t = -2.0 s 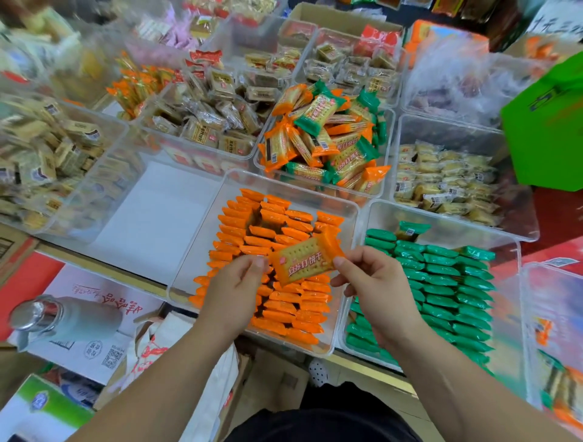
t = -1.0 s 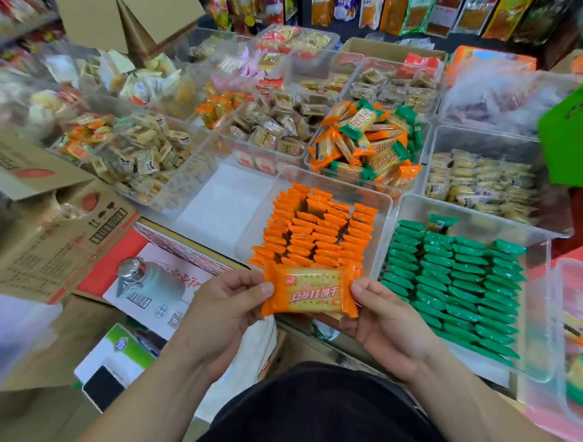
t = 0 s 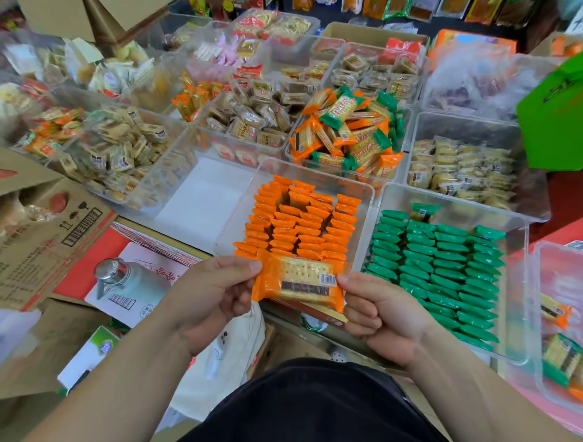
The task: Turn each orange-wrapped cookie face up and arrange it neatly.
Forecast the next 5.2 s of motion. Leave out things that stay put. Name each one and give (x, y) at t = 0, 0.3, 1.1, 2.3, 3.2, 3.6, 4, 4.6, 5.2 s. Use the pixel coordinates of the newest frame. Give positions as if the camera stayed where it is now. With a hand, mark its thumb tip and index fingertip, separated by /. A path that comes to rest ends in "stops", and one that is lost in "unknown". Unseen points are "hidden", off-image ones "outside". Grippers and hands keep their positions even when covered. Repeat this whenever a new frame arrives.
orange-wrapped cookie: (300, 280) (304, 260) (339, 208) (294, 200) hidden hidden hidden hidden hidden
orange-wrapped cookie: (290, 211) (290, 211) (298, 199) (257, 194) (277, 237) (289, 248) (301, 261) (307, 260) (306, 265)
left hand: (262, 269)/(257, 278) (262, 257)/(271, 257) (295, 207)/(295, 198) (244, 187)/(246, 193) (250, 233)/(253, 232) (258, 245)/(257, 245) (262, 258)/(263, 263) (260, 256)/(267, 239) (269, 264)/(266, 274)
right hand: (335, 283)/(353, 290) (339, 258)/(328, 263) (353, 207)/(355, 201) (294, 202)/(296, 198) (298, 219)/(294, 231) (315, 239)/(317, 241) (335, 252)/(335, 253) (348, 272)/(335, 253) (342, 256)/(331, 260)

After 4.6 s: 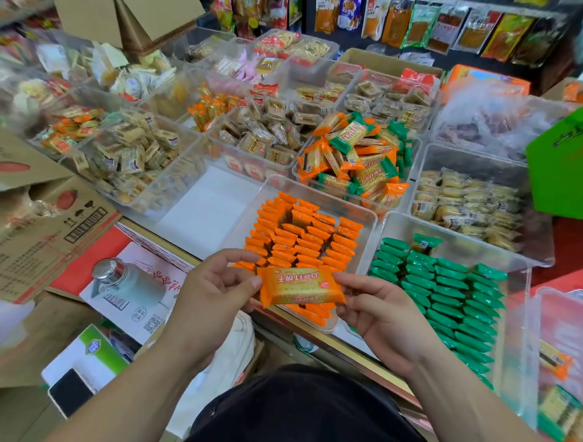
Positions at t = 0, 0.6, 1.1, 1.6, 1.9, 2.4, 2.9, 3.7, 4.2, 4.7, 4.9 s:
orange-wrapped cookie: (302, 286) (299, 292) (303, 267) (314, 239) (319, 223) (301, 209) (291, 220) hidden hidden hidden hidden
orange-wrapped cookie: hidden hidden hidden hidden hidden hidden hidden (298, 214) (318, 205) (327, 227) (326, 241)
left hand: (254, 278)/(263, 262) (262, 288)/(258, 297) (261, 263)/(269, 266) (283, 237)/(288, 228) (285, 246)/(283, 227) (300, 251)/(293, 224) (294, 248)/(289, 221) (293, 239)/(296, 218) (302, 239)/(301, 220) (297, 228)/(301, 223) (291, 241)/(300, 239)
right hand: (341, 303)/(330, 283) (336, 286)/(325, 290) (341, 257)/(329, 270) (330, 240)/(331, 239) (332, 226)/(332, 218) (305, 212)/(303, 202) (298, 223)/(299, 226) (311, 220)/(309, 219) (333, 205)/(337, 207) (350, 226)/(353, 230) (354, 244)/(357, 250)

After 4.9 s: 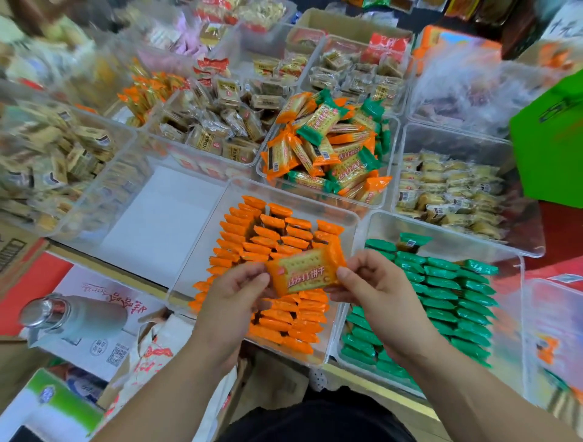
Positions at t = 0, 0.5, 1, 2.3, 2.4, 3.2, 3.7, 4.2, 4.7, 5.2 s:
orange-wrapped cookie: (305, 271) (311, 353) (307, 383) (286, 366) (281, 348) (295, 206) (274, 218) (274, 226) hidden hidden
orange-wrapped cookie: (272, 221) (272, 221) (272, 221) (272, 221) (272, 221) (272, 221) (272, 221) (272, 221) (272, 216) (296, 216)
left hand: (262, 274)/(273, 269) (266, 354)/(257, 355) (254, 410)/(244, 359) (230, 375)/(219, 401) (222, 350)/(227, 368) (278, 260)/(270, 226) (275, 259)/(268, 229) (279, 257)/(262, 214) (279, 257)/(270, 215) (275, 252)/(268, 226)
right hand: (340, 272)/(344, 280) (364, 342)/(357, 348) (370, 370)/(368, 381) (324, 350)/(338, 362) (325, 341)/(330, 350) (306, 204)/(302, 191) (277, 223)/(279, 214) (271, 224)/(274, 231) (283, 215)/(283, 217) (313, 219)/(317, 224)

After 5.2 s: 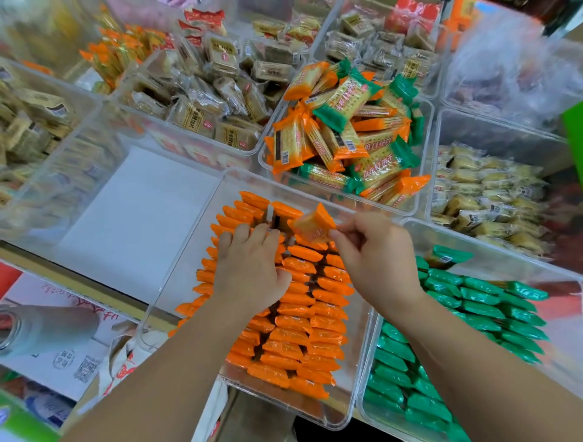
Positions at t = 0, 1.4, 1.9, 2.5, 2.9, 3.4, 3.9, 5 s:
orange-wrapped cookie: (312, 225) (331, 421) (334, 438) outside outside (323, 377) (333, 244) (280, 223)
left hand: (282, 268)/(273, 232) outside outside outside outside (252, 396)/(266, 386) (272, 269)/(274, 243) (281, 256)/(268, 208)
right hand: (336, 232)/(342, 239) outside/(399, 437) outside/(391, 390) outside outside (403, 381)/(385, 389) (357, 248)/(360, 230) (285, 222)/(277, 216)

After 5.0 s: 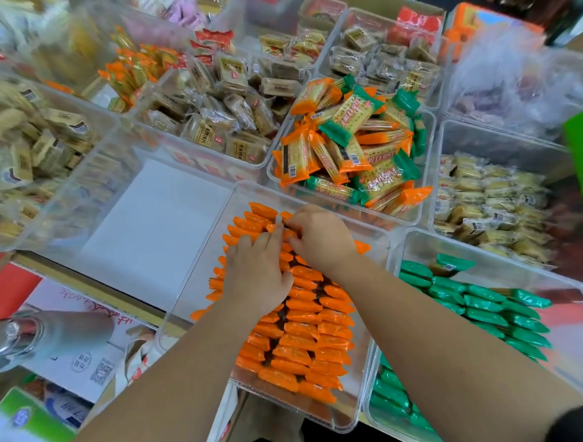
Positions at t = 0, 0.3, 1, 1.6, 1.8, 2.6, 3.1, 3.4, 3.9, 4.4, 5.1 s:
orange-wrapped cookie: (286, 216) (293, 220) (318, 216) (319, 316) (297, 381) outside outside outside (297, 424) (317, 218) (289, 220)
left hand: (289, 265)/(276, 219) (290, 268)/(275, 223) (294, 266)/(283, 231) (271, 331)/(287, 325) (239, 405)/(245, 398) outside outside outside outside (249, 330)/(228, 312) (241, 332)/(199, 291)
right hand: (293, 232)/(285, 227) (309, 225)/(308, 228) (339, 215)/(339, 217) (371, 326)/(370, 335) (360, 401)/(359, 417) outside outside outside (360, 386)/(326, 400) (330, 218)/(329, 201) (296, 224)/(297, 223)

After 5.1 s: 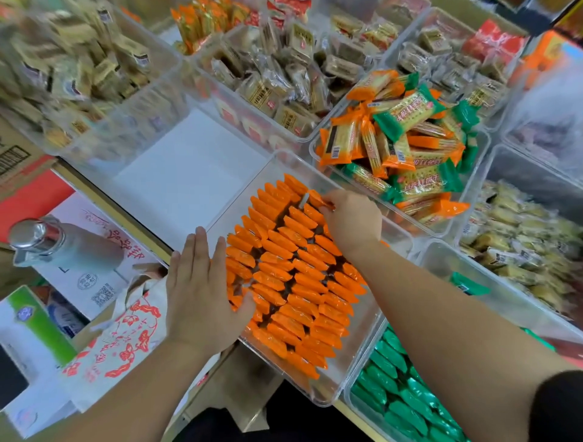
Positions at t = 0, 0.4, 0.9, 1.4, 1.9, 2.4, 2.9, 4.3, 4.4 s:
orange-wrapped cookie: hidden hidden hidden (211, 276) (214, 283) (227, 338) (200, 440) outside outside
left hand: (248, 289)/(218, 241) (250, 289)/(218, 237) (230, 321)/(174, 247) (228, 321)/(176, 248) (230, 321)/(177, 248) (177, 369)/(190, 346) outside outside outside
right hand: (324, 205)/(325, 205) (324, 204)/(324, 209) (228, 303)/(227, 292) (215, 291)/(212, 290) (230, 289)/(226, 288) (281, 342)/(285, 348) (283, 398)/(271, 423) outside outside

